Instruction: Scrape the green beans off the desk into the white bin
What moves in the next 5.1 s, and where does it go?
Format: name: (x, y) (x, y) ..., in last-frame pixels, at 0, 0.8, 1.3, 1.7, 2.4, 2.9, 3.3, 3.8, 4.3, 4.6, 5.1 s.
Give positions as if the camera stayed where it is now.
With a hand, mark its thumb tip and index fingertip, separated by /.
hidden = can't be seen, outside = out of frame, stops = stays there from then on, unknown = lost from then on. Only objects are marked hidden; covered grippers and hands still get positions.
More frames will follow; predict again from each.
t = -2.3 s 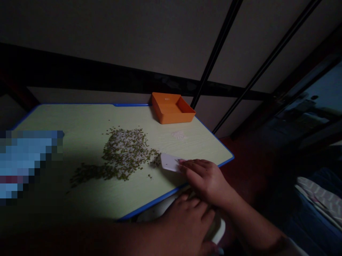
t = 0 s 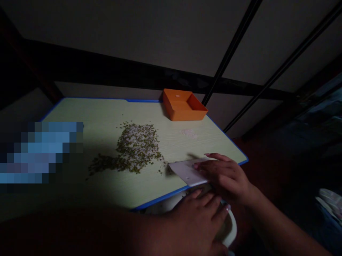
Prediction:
white plastic scraper: (188, 171) (187, 166) (183, 164) (191, 153) (210, 163) (208, 179) (203, 172) (202, 172) (199, 166) (198, 167) (201, 156)
left hand: (234, 255)/(229, 207) (233, 253)/(229, 208) (235, 255)/(229, 206) (235, 253)/(230, 206) outside/(231, 207) outside/(230, 208) outside/(233, 214) outside/(232, 214) stops
right hand: (209, 182)/(202, 180) (206, 174)/(198, 173) (200, 172)/(194, 170) (207, 162)/(201, 160) (227, 169)/(223, 168) (227, 184)/(221, 184) (221, 178)/(216, 179) (220, 178)/(212, 177) (218, 173)/(209, 170) (217, 173)/(208, 172) (219, 158)/(215, 159)

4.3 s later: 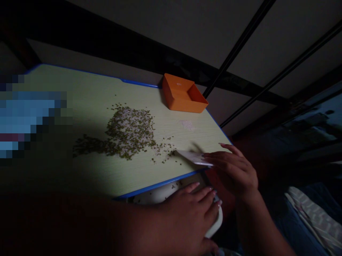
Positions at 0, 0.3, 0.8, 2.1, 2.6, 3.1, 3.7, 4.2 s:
white plastic scraper: (194, 158) (193, 159) (198, 149) (194, 151) (196, 153) (200, 157) (208, 146) (201, 153)
right hand: (212, 167)/(205, 163) (212, 167)/(203, 165) (216, 151)/(213, 152) (209, 152)/(206, 154) (212, 154)/(207, 155) (216, 159)/(211, 160) (220, 142)/(219, 141) (203, 141)/(201, 143)

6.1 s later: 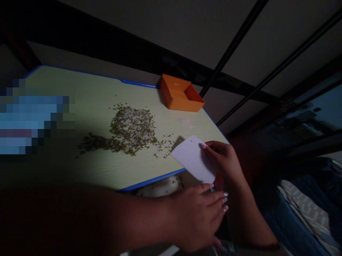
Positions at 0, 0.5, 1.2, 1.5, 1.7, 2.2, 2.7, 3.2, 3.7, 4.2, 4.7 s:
white plastic scraper: (194, 158) (208, 148) (192, 155) (189, 151) (189, 152) (187, 150) (186, 148) (182, 144) (191, 128) (193, 147) (180, 163)
white plastic bin: (168, 192) (169, 191) (171, 191) (170, 191) (170, 191) (170, 190) (170, 190) (170, 190) (172, 186) (171, 190) (168, 195)
left hand: (228, 248)/(228, 207) (227, 247)/(228, 207) (224, 248)/(225, 208) (225, 247)/(225, 207) (224, 245)/(224, 207) (225, 246)/(223, 207) (224, 243)/(223, 206) (223, 242)/(221, 205) (219, 238)/(220, 202) (221, 240)/(222, 203) (221, 240)/(218, 207)
right hand: (201, 146)/(200, 150) (218, 139)/(216, 142) (211, 167)/(202, 162) (205, 163)/(199, 158) (205, 163)/(198, 158) (204, 163)/(196, 157) (201, 161)/(195, 155) (194, 157)/(190, 150) (199, 135)/(197, 134) (207, 156)/(203, 155) (199, 173)/(192, 171)

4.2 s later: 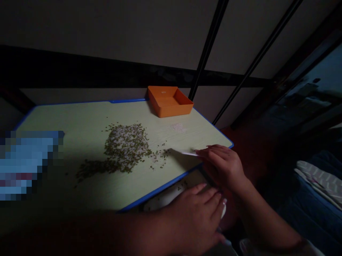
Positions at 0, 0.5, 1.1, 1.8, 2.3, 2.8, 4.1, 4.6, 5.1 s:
white plastic scraper: (186, 152) (175, 172) (197, 170) (195, 172) (197, 172) (200, 180) (187, 157) (186, 159) (184, 159)
white plastic bin: (174, 199) (172, 205) (173, 205) (173, 204) (174, 204) (173, 204) (178, 207) stops
left hand: (230, 243)/(226, 203) (231, 244)/(223, 207) (231, 242)/(224, 204) (231, 243)/(224, 205) (231, 242)/(225, 207) (232, 242)/(224, 207) (218, 235)/(222, 222) stops
right hand: (201, 158)/(197, 158) (195, 177)/(189, 177) (217, 175)/(211, 175) (215, 178)/(207, 178) (217, 178)/(210, 179) (221, 183)/(212, 181) (188, 145)/(184, 142) (187, 147)/(182, 144) (184, 148)/(180, 144)

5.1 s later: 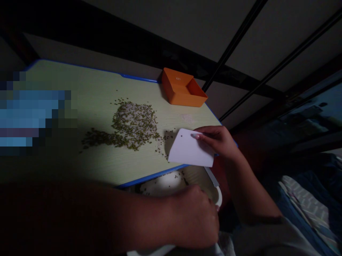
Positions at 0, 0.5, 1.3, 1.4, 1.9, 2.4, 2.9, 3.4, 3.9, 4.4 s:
white plastic scraper: (191, 149) (191, 147) (189, 152) (190, 153) (190, 152) (191, 150) (190, 152) (187, 149) (186, 153) (215, 152)
right hand: (194, 137)/(189, 134) (194, 135)/(191, 134) (191, 141)/(187, 139) (192, 141)/(188, 140) (195, 140)/(192, 139) (196, 137)/(195, 138) (195, 140)/(193, 139) (191, 138)/(187, 135) (190, 142)/(186, 139) (231, 156)/(231, 155)

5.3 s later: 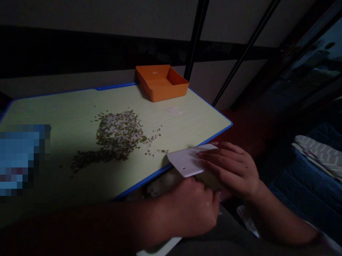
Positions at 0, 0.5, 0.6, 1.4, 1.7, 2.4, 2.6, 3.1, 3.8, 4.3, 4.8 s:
white plastic scraper: (190, 160) (191, 164) (193, 164) (192, 163) (192, 167) (195, 159) (191, 155) (190, 159) (189, 154) (187, 148) (196, 156)
right hand: (208, 169)/(201, 170) (212, 178)/(204, 175) (213, 177)/(206, 174) (212, 174)/(206, 171) (213, 179)/(207, 176) (214, 168)/(208, 165) (210, 163)/(203, 161) (208, 166)/(202, 165) (207, 162)/(201, 159) (201, 155)/(197, 154) (211, 165)/(207, 165)

